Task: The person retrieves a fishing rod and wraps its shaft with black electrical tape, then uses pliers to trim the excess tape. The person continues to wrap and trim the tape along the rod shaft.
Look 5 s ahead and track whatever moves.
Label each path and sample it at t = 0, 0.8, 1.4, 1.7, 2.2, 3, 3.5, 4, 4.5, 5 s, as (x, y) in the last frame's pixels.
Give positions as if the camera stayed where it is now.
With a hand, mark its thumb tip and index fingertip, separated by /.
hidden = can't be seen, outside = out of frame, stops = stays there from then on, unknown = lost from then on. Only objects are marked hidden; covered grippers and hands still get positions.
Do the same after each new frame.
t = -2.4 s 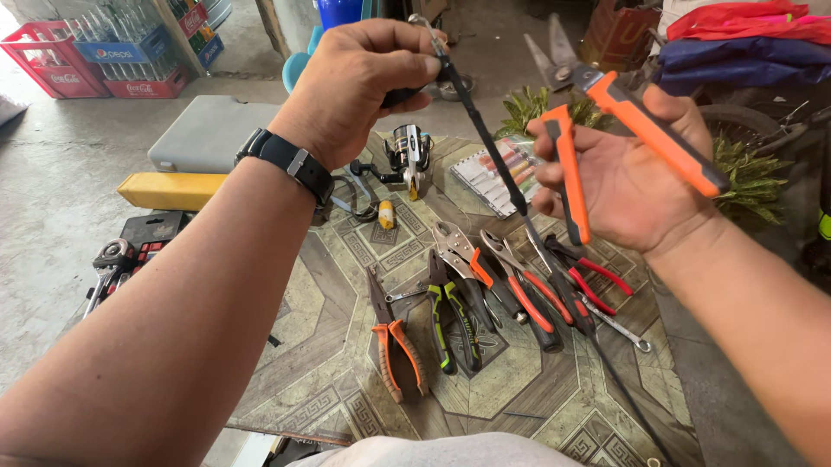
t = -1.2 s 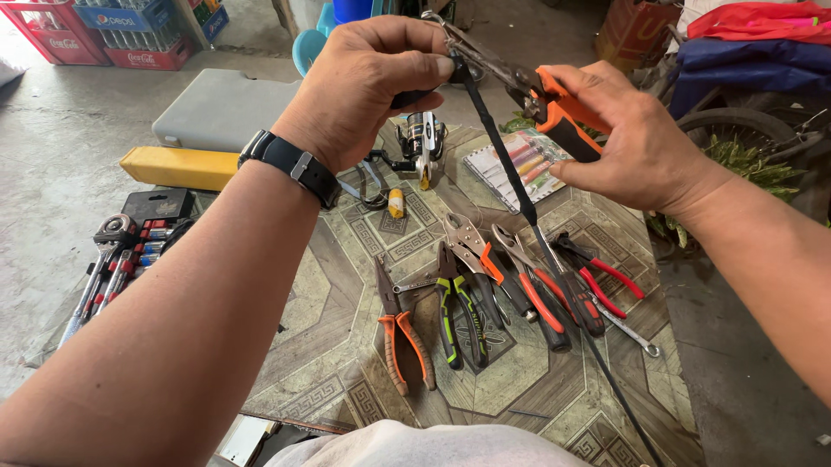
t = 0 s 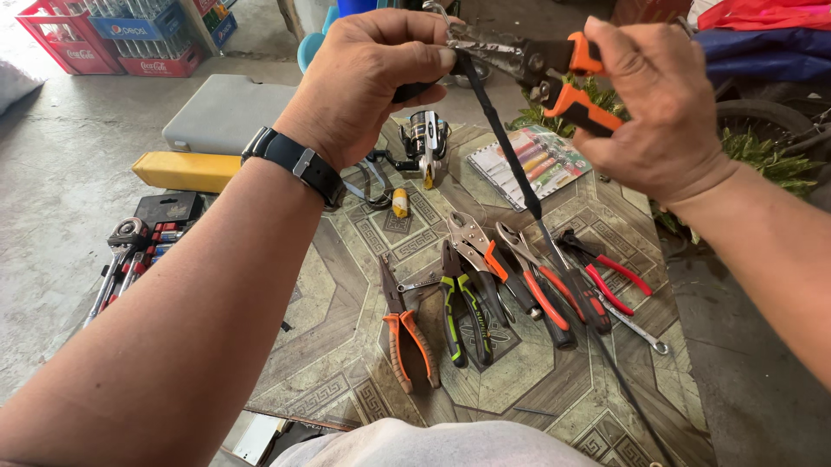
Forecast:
orange and black snips: (552, 73) (557, 71) (557, 71) (555, 72) (559, 70) (589, 85) (624, 97) (592, 237) (603, 258) (580, 266)
right hand: (577, 121)/(593, 22) (581, 117)/(593, 29) (597, 118)/(594, 19) (601, 115)/(589, 17) (613, 110)/(593, 8) (599, 150)/(589, 73) (615, 154)/(594, 148) (605, 251)/(598, 253) (614, 261)/(617, 267) (474, 12)/(461, 59)

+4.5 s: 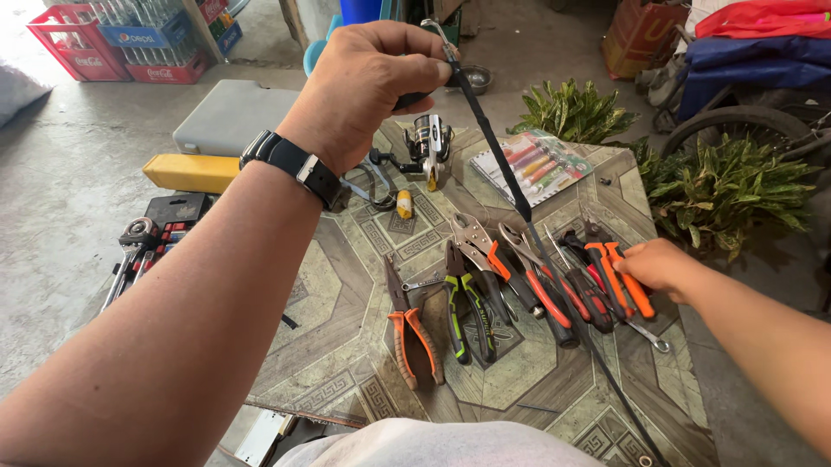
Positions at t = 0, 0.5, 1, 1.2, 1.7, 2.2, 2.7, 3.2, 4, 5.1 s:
thin black fishing rod: (523, 208) (523, 209) (524, 214) (526, 214) (523, 214) (523, 213) (524, 214) (529, 218) (543, 210) (556, 189)
orange and black snips: (608, 262) (581, 269) stops
roll of black electrical tape: (410, 99) (409, 98) (409, 100) (408, 101) (410, 98) (410, 96) (414, 94) (419, 93) hidden (509, 11)
left hand: (441, 70)/(444, 60) (444, 69)/(448, 58) (441, 72)/(447, 57) (440, 71)/(447, 56) (443, 70)/(449, 55) (441, 68)/(448, 53) (444, 69)/(450, 56) (444, 67)/(446, 54) (466, 54)/(461, 14) (498, 34)/(492, 47)
right hand: (619, 266)/(622, 272) (479, 16)/(467, 62) (466, 55)/(456, 69) (466, 53)/(459, 68) (483, 61)/(466, 71) (466, 89)/(455, 60) (464, 102)/(462, 48) (448, 102)/(446, 59) (495, 29)/(467, 46) outside

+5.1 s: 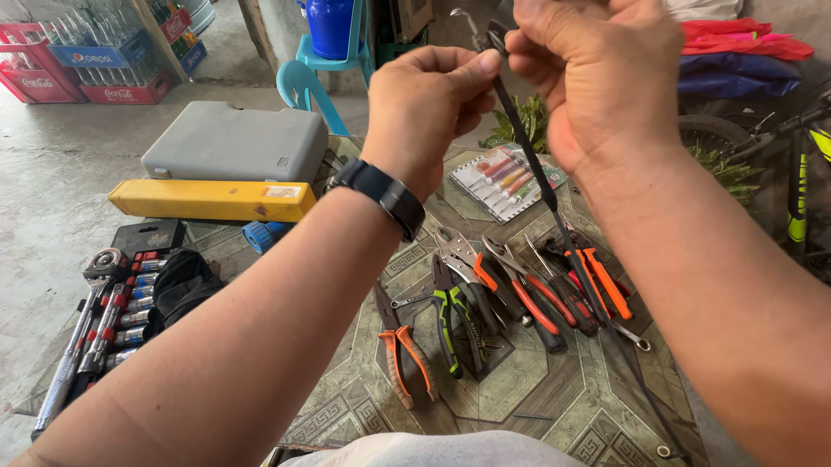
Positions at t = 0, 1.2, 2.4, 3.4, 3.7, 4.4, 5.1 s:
thin black fishing rod: (549, 197) (542, 209) (552, 220) (583, 243) (568, 210) (562, 206) (580, 210)
roll of black electrical tape: (504, 38) (443, 50) (406, 106) (439, 74) (463, 56) (514, 18) hidden
left hand: (490, 57)/(483, 68) (489, 69)/(494, 62) (454, 74)/(444, 95) (467, 56)/(479, 49) (476, 35)/(483, 24) (479, 34)/(475, 37) (538, 22)/(521, 53)
right hand: (528, 1)/outside (498, 49)/(480, 74) (476, 69)/(473, 83) (496, 67)/(487, 41) (500, 63)/(496, 44) (507, 60)/(505, 63) (499, 54)/(496, 56)

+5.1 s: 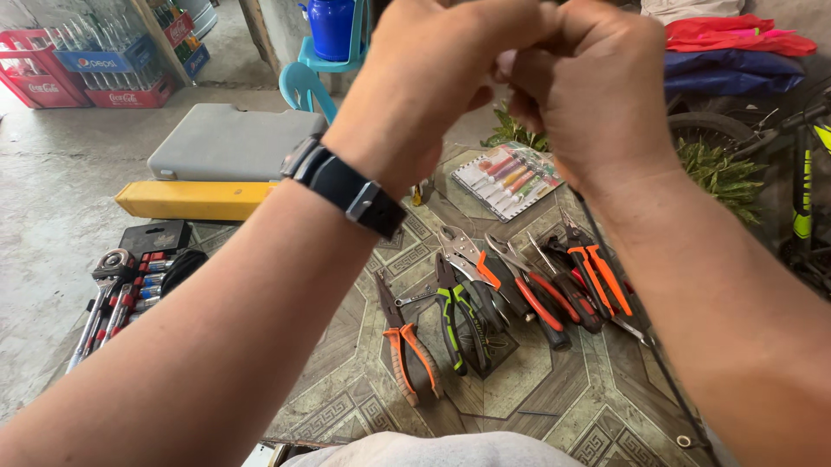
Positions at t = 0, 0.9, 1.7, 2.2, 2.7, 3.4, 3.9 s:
thin black fishing rod: (580, 201) (575, 190) (595, 192) (593, 190) (598, 179) (621, 190) (621, 182)
roll of black electrical tape: hidden (440, 68) hidden hidden (541, 13) (453, 29) hidden
left hand: (536, 12)/(520, 45) outside/(471, 29) (501, 1)/(497, 24) outside/(505, 8) outside/(519, 5) outside/(481, 24) outside
right hand: (498, 47)/(496, 49) (504, 40)/(500, 56) (551, 13)/(545, 36) (543, 14)/(526, 37) (531, 19)/(526, 30) (536, 11)/(542, 38) outside/(561, 24)

